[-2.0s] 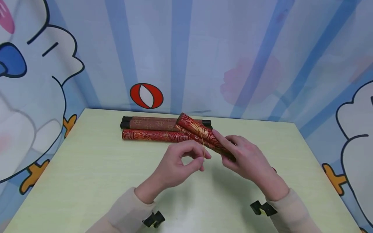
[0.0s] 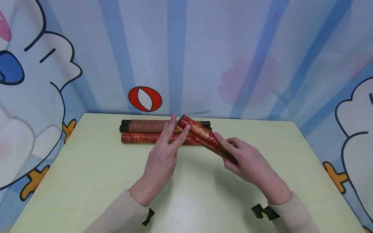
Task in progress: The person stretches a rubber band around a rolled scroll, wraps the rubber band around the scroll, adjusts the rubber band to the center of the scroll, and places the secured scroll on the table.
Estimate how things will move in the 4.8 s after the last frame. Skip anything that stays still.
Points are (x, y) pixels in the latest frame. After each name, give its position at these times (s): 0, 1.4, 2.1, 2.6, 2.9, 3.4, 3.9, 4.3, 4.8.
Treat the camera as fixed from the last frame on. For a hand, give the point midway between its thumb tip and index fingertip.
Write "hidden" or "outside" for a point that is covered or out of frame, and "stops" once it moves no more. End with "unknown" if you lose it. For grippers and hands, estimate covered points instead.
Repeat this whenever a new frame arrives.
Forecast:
red and gold rolled scroll: (223, 146) (219, 152) (225, 156) (225, 157) (226, 154) (226, 151) (225, 149) (223, 148) (221, 146)
left hand: (181, 135) (184, 139) (187, 144) (183, 145) (182, 143) (179, 138) (183, 141) (188, 140) (181, 136)
right hand: (216, 144) (215, 152) (216, 155) (215, 155) (216, 151) (217, 149) (218, 149) (215, 147) (215, 145)

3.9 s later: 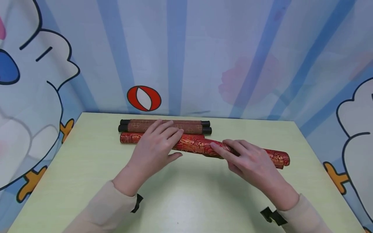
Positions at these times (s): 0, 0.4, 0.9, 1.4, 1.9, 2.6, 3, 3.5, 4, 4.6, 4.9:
red and gold rolled scroll: (225, 150) (224, 149) (221, 147) (220, 149) (218, 148) (216, 148) (218, 148) (215, 145) (212, 146) (205, 144) (202, 140)
left hand: (183, 142) (188, 141) (180, 136) (188, 141) (181, 140) (189, 141) (186, 141) (185, 137) (191, 142) (184, 138) (180, 136)
right hand: (218, 149) (216, 148) (215, 146) (212, 148) (210, 148) (209, 147) (211, 146) (209, 144) (207, 145) (207, 145) (214, 144)

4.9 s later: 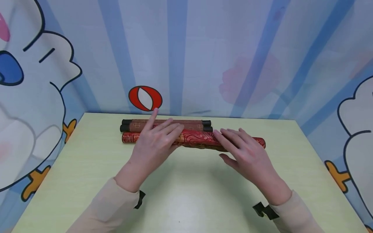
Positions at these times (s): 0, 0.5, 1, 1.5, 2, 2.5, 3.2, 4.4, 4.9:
right hand: (215, 143) (220, 137) (217, 135) (215, 135) (216, 136) (217, 135) (215, 135) (213, 137) (212, 138)

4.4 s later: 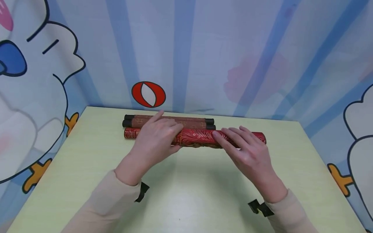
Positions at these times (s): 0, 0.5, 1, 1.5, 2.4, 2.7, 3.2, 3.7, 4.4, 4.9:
red and gold rolled scroll: (202, 138) (201, 138) (198, 136) (199, 139) (200, 140) (197, 140) (199, 141) (197, 140) (196, 134) (195, 135)
thin yellow rubber band: (180, 138) (184, 137) (186, 139) (187, 141) (188, 142) (189, 142) (190, 141) (192, 142) hidden hidden
left hand: (182, 137) (181, 135) (188, 136) (187, 138) (190, 139) (194, 141) (186, 140) (193, 140) (191, 133) (190, 135)
right hand: (217, 136) (216, 137) (212, 136) (214, 139) (214, 139) (211, 141) (214, 142) (212, 141) (208, 137) (209, 137)

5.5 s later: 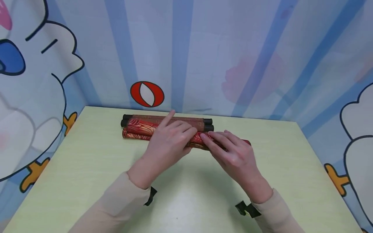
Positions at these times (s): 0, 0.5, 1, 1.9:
red and gold rolled scroll: (191, 138) (190, 138) (189, 138) (171, 143)
thin yellow rubber band: hidden (189, 140) (188, 140) (170, 144)
left hand: (192, 138) (187, 138) (183, 138) (161, 152)
right hand: (203, 139) (204, 139) (203, 139) (182, 143)

